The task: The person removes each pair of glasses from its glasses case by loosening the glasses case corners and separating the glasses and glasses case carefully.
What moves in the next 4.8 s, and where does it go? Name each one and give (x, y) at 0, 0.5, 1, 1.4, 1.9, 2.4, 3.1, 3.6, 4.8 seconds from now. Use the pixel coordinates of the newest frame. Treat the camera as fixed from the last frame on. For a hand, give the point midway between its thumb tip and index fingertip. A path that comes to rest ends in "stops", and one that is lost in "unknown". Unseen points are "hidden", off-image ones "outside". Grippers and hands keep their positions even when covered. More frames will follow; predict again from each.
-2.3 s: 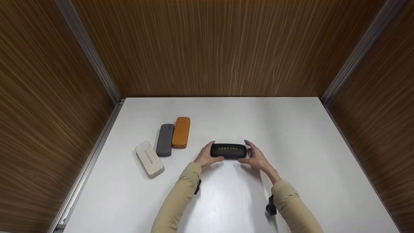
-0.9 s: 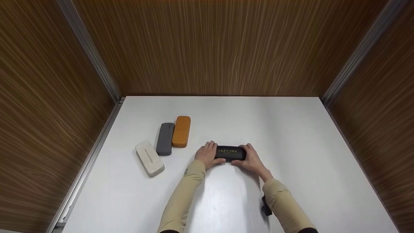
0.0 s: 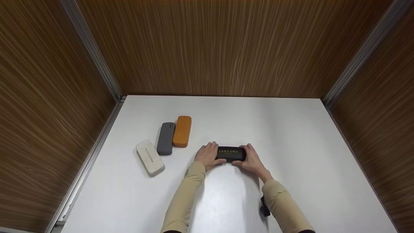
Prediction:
left hand: (225, 152) (225, 151) (225, 150) (225, 149) (225, 147) (226, 144) (221, 144) stops

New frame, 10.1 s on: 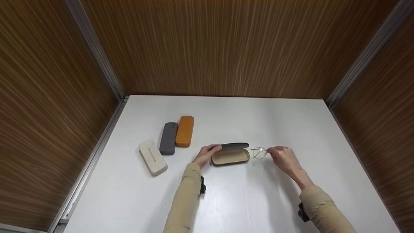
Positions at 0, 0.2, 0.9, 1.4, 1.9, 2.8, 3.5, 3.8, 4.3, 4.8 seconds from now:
thin metal-framed glasses: (265, 153) (269, 153) (274, 150) (275, 147) (273, 146) (271, 144) (277, 146) stops
right hand: (273, 151) (276, 150) (281, 147) (280, 143) (280, 141) (276, 139) (248, 147) (245, 152) (244, 152) (242, 153)

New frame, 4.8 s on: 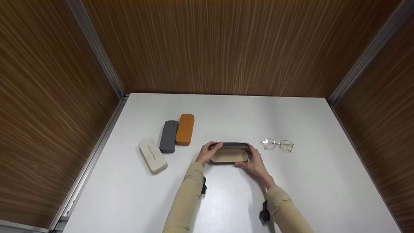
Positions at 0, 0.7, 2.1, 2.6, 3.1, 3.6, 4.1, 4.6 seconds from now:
left hand: (225, 142) (225, 145) (225, 150) (225, 151) (225, 152) (225, 153) (225, 152) (223, 148)

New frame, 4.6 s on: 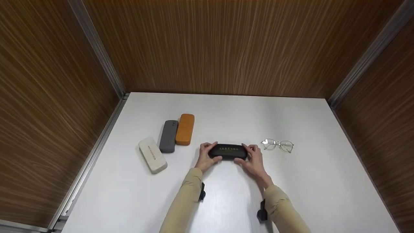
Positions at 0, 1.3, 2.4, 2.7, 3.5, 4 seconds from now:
black glasses case: (228, 151) (230, 141) (231, 136) stops
left hand: (223, 148) (219, 141) (219, 137) (219, 136) (206, 140) (190, 139)
right hand: (242, 150) (248, 143) (249, 138) unknown

